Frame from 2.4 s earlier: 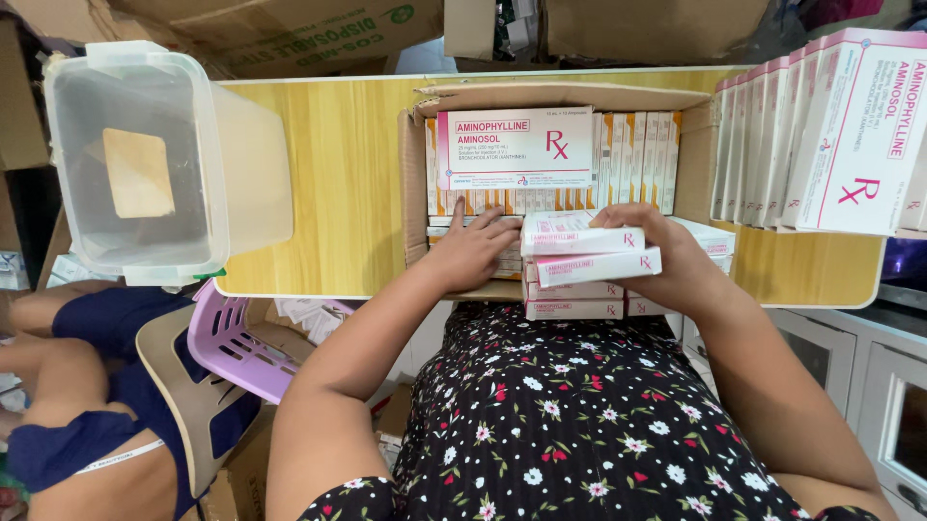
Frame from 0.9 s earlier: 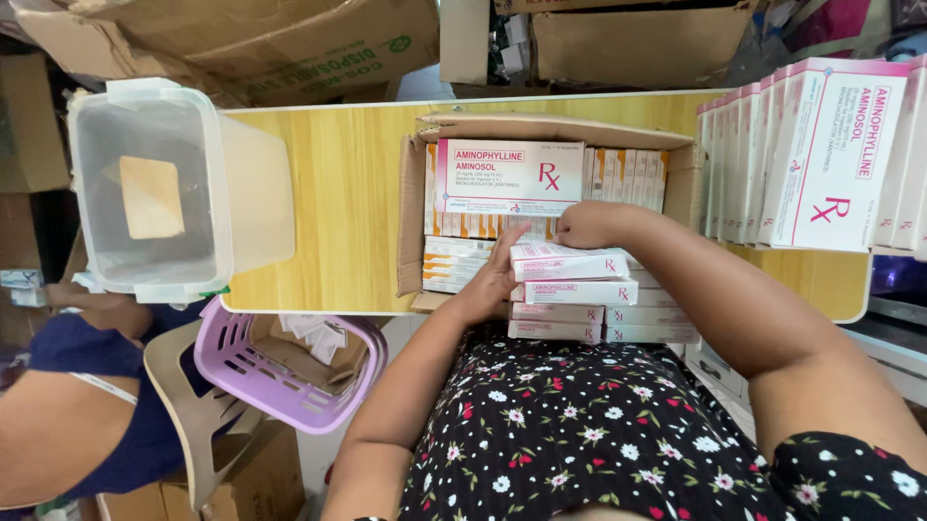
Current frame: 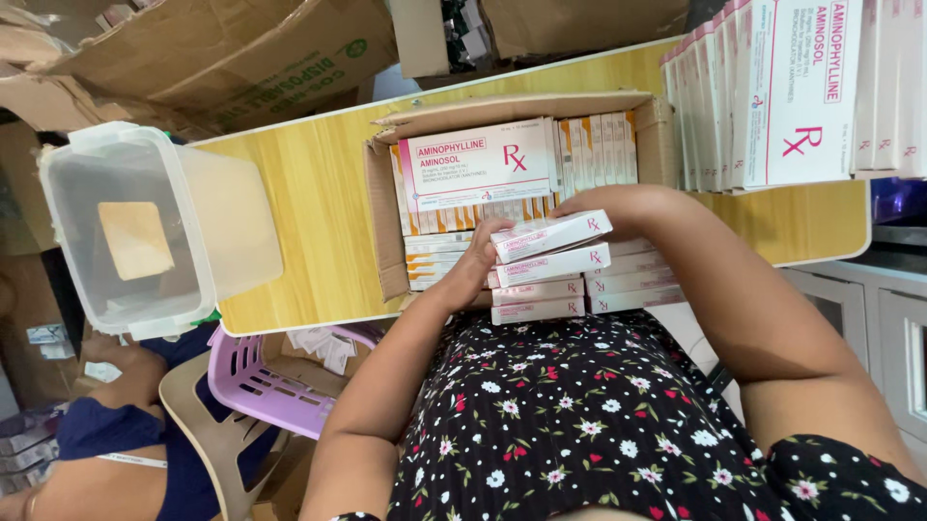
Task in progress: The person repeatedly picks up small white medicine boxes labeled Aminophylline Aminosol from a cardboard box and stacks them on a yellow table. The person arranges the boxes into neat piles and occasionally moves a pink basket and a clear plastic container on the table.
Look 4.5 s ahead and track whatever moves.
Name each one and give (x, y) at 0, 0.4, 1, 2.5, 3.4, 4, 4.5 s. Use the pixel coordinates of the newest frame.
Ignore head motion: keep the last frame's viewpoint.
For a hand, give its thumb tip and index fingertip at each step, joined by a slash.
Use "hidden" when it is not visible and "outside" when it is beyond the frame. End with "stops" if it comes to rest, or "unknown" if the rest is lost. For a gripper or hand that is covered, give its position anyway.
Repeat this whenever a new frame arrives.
white and pink Aminophylline box: (550, 236) (546, 243) (587, 220) (584, 255) (572, 255) (511, 280) (512, 282)
white and pink Aminophylline box: (553, 265) (550, 274) (562, 246) (553, 266) stops
left hand: (491, 245)/(513, 223) (512, 247)/(529, 231) (501, 260)/(517, 237) (521, 265)/(529, 225) (532, 231)/(537, 232) (506, 251)/(523, 241) (494, 258)/(536, 230)
right hand: (571, 230)/(549, 214) (577, 278)/(556, 239) (611, 249)/(590, 211) (554, 233)/(584, 229) (547, 229)/(570, 230) (578, 227)/(583, 210) (569, 230)/(580, 208)

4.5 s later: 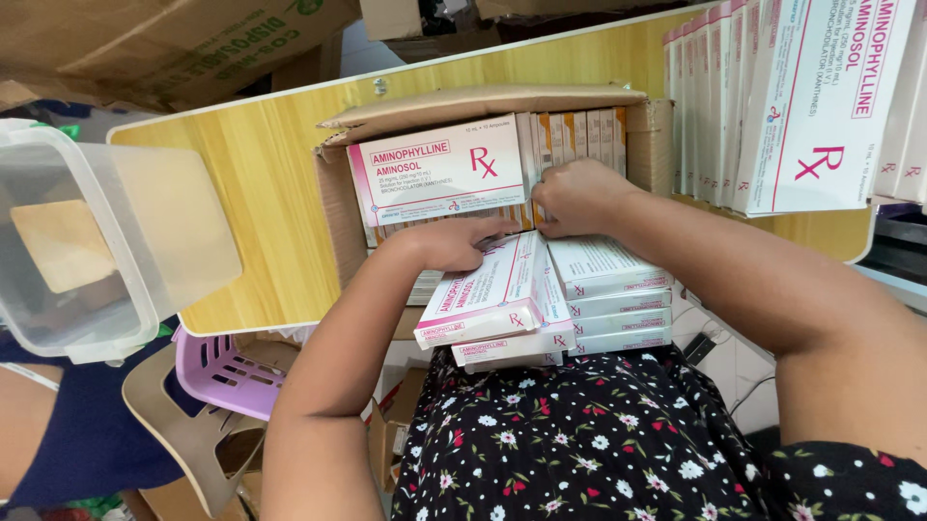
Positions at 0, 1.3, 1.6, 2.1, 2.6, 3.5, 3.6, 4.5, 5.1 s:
white and pink Aminophylline box: (482, 288) (504, 285) (502, 282) (505, 284) hidden hidden hidden (531, 251) (538, 229)
left hand: (463, 264)/(510, 229) (479, 258)/(533, 237) (481, 252)/(533, 231) (493, 244)/(525, 212) (523, 370)/(497, 259) (543, 335)/(520, 260) (544, 330)/(513, 257) (541, 335)/(498, 252) (497, 280)/(499, 224)
right hand: (546, 232)/(559, 207) (533, 229)/(549, 198) (545, 223)/(552, 203) (540, 384)/(506, 292) (496, 330)/(486, 273) (532, 285)/(546, 270) (534, 281)/(529, 267) (573, 282)/(549, 237) (583, 259)/(569, 202)

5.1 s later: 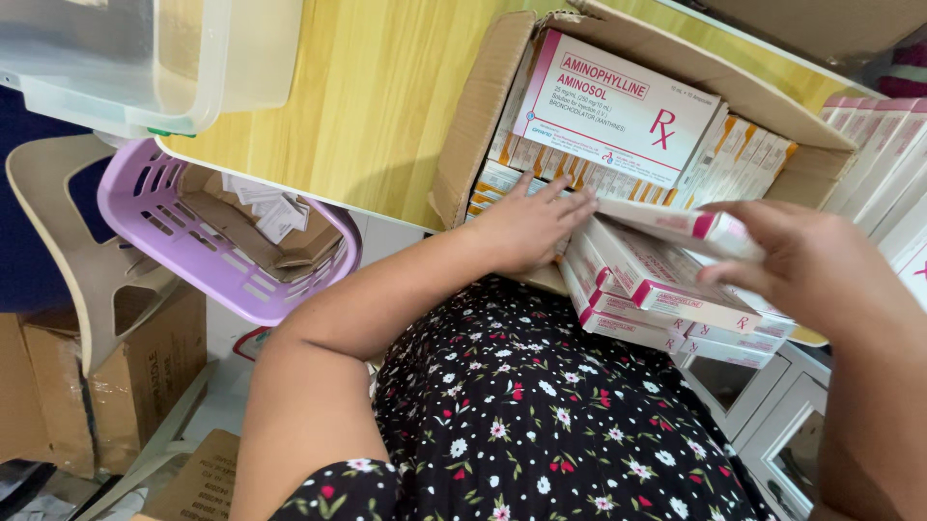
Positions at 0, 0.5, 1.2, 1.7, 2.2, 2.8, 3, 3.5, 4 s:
white and pink Aminophylline box: (669, 224) (681, 248) (717, 260) (772, 262) (780, 197) (676, 159) (666, 161) (654, 154) (654, 153)
left hand: (556, 251)/(595, 199) (561, 268)/(585, 211) (553, 253)/(588, 213) (579, 245)/(611, 243) (709, 201)/(734, 146) (637, 215)/(631, 189) (624, 215)/(605, 174) (597, 207)/(590, 164) (593, 199)/(589, 161)
right hand: (705, 276)/(718, 216) (697, 306)/(680, 235) (783, 307)/(756, 258) (820, 301)/(834, 287) (828, 258)/(838, 201) (693, 236)/(741, 164) (678, 248)/(699, 208) (676, 240)/(685, 220) (673, 242)/(680, 221)

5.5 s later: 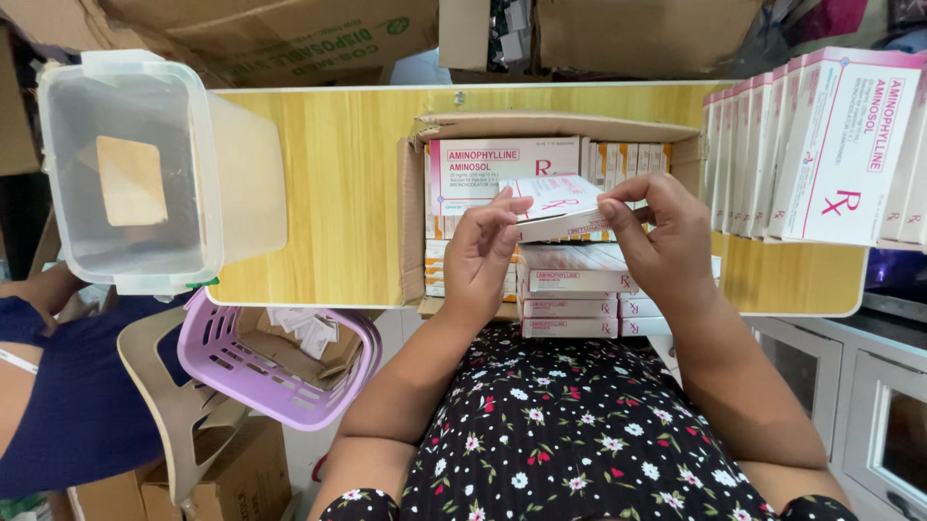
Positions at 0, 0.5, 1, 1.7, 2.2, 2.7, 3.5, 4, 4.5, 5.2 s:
white and pink Aminophylline box: (558, 205) (558, 211) (571, 204) (572, 206) (576, 205) (585, 208) (576, 190) (600, 189) (613, 264) (582, 257)
left hand: (515, 230)/(514, 222) (513, 220)/(505, 209) (538, 196)/(534, 184) (558, 257)/(540, 216) (552, 291)/(604, 179) (576, 268)/(627, 146) (597, 249)/(581, 168) (611, 236)/(588, 146) (541, 292)/(538, 277) (534, 325)/(533, 297)
right hand: (603, 199)/(615, 200) (588, 232)/(606, 224) (596, 215)/(617, 211) (625, 218)/(634, 207) (611, 214)/(639, 172) (622, 204)/(648, 165) (598, 222)/(597, 206) (615, 219)/(628, 199) (658, 288)/(665, 234) (640, 280)/(613, 248)

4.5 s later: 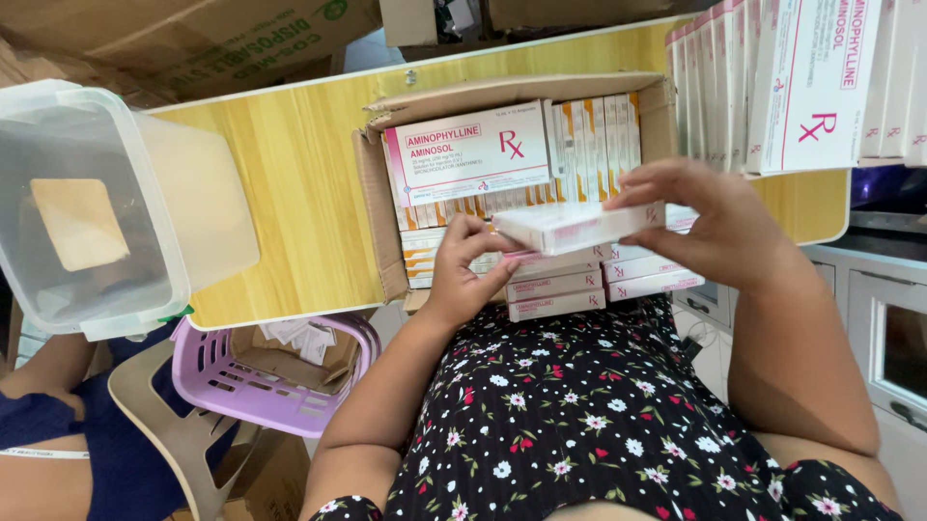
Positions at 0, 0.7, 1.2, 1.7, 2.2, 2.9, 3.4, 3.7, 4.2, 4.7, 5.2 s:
white and pink Aminophylline box: (577, 224) (546, 223) (544, 235) (573, 242) (577, 245) (573, 248) (572, 249) (571, 250) (554, 256) (548, 253) (538, 262)
left hand: (513, 265)/(508, 250) (513, 300)/(507, 271) (476, 226)/(482, 195) (506, 223)/(515, 217) (491, 232)/(498, 217) (493, 229)/(494, 215) (485, 238)/(486, 220) (482, 245)/(487, 219) (478, 239)/(492, 207) (492, 241)/(496, 225) (554, 220)/(541, 232)
right hand: (626, 240)/(622, 183) (609, 235)/(575, 207) (597, 263)/(559, 240) (557, 219)/(539, 214) (543, 229)/(525, 216) (518, 230)/(512, 221) (510, 221)/(509, 217) (503, 224)/(506, 219) (501, 227)/(524, 229) (528, 222)/(521, 220) (575, 208)/(552, 208)

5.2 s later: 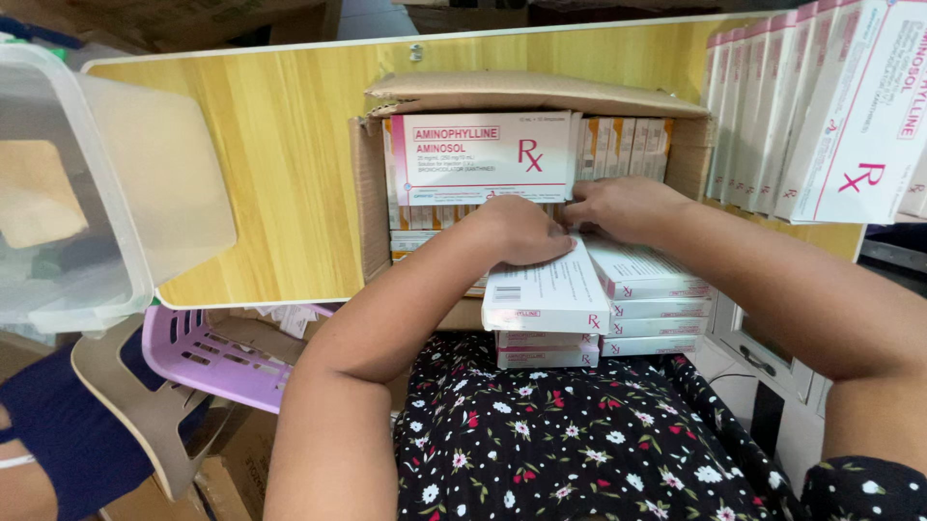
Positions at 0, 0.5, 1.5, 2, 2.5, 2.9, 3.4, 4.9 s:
white and pink Aminophylline box: (545, 285) (542, 291) hidden hidden (549, 249) stops
white and pink Aminophylline box: (482, 159) (482, 159) (482, 159) (482, 159) (482, 159) (482, 159) (482, 159) (511, 165)
left hand: (568, 246)/(551, 251) (568, 257)/(566, 243) (595, 346)/(606, 252) (575, 340)/(602, 261) (577, 330)/(593, 220) (557, 286)/(574, 225) (555, 303)/(569, 224) (499, 217)/(459, 127)
right hand: (592, 231)/(567, 226) (582, 236)/(573, 216) (606, 329)/(614, 270) (564, 321)/(585, 254) (678, 331)/(711, 250) (526, 312)/(587, 237) (523, 322)/(581, 239) (591, 147)/(576, 137)

